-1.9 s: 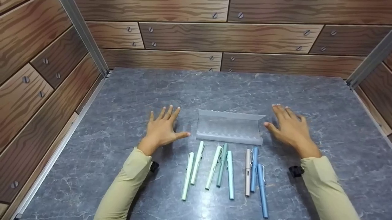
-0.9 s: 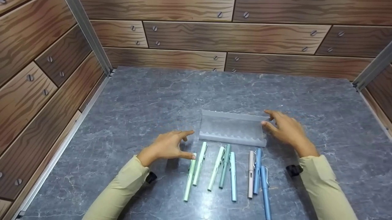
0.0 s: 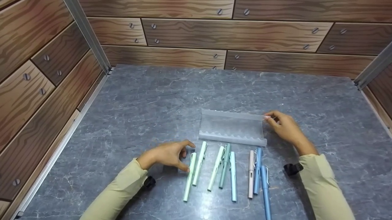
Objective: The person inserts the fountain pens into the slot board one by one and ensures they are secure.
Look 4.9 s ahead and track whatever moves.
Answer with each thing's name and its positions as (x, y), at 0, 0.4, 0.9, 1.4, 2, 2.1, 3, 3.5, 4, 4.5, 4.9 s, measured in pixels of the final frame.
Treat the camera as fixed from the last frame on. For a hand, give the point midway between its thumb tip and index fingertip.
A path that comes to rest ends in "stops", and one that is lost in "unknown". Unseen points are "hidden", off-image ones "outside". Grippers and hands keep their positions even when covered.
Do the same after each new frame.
light green fountain pen: (189, 177) (189, 177) (192, 176) (194, 174) (192, 168) (191, 167) (193, 151) (193, 140) (197, 131) (200, 122) (201, 118)
left hand: (199, 161) (198, 164) (198, 164) (200, 162) (200, 156) (200, 155) (200, 138) (199, 128) (202, 120) (205, 112) (206, 108)

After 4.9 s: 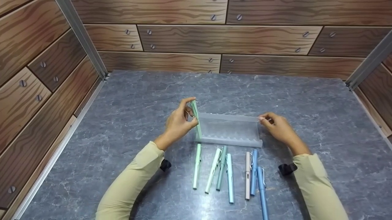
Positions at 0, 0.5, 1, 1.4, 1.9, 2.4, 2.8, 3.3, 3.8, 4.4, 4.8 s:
left hand: (201, 111) (202, 111) (203, 111) (206, 112) (208, 113) (208, 111) (208, 116) (210, 127) (211, 141) (210, 148) (209, 152)

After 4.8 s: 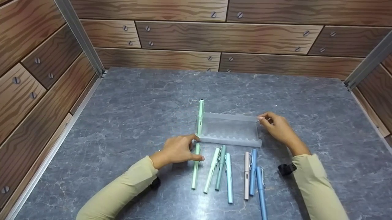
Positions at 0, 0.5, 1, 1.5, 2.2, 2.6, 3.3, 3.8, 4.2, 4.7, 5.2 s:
light green fountain pen: (195, 166) (195, 166) (195, 166) (194, 166) (200, 152) (203, 142) (206, 129) (206, 122) stops
left hand: (208, 152) (208, 154) (207, 154) (207, 154) (211, 139) (213, 129) (214, 117) (215, 113) (213, 111) (214, 113) (216, 115)

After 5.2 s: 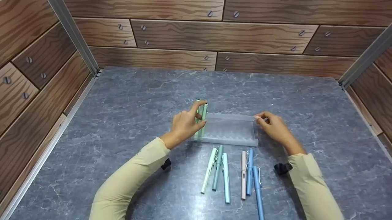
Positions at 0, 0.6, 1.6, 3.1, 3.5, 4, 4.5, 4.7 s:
left hand: (213, 114) (213, 114) (212, 111) (220, 149) (220, 156) stops

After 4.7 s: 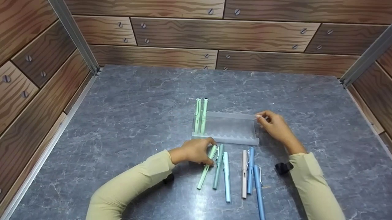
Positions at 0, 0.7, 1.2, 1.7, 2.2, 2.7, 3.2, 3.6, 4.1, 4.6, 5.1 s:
light green fountain pen: (206, 167) (210, 157) (212, 142) (212, 129) (209, 121) (210, 118) (211, 120) stops
left hand: (220, 156) (222, 146) (221, 131) (220, 120) (217, 112) (217, 109) (219, 111) (220, 113) stops

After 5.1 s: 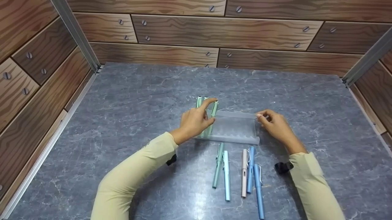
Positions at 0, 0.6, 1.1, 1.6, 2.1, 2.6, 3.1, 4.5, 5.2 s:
dark teal green fountain pen: (217, 165) (217, 165) (217, 165) (217, 165) (217, 165) (217, 165) (217, 165) (210, 161) (214, 152)
left hand: (222, 112) (221, 111) (226, 124) (230, 142) (228, 150) (226, 153) (225, 153) (221, 150) (222, 139)

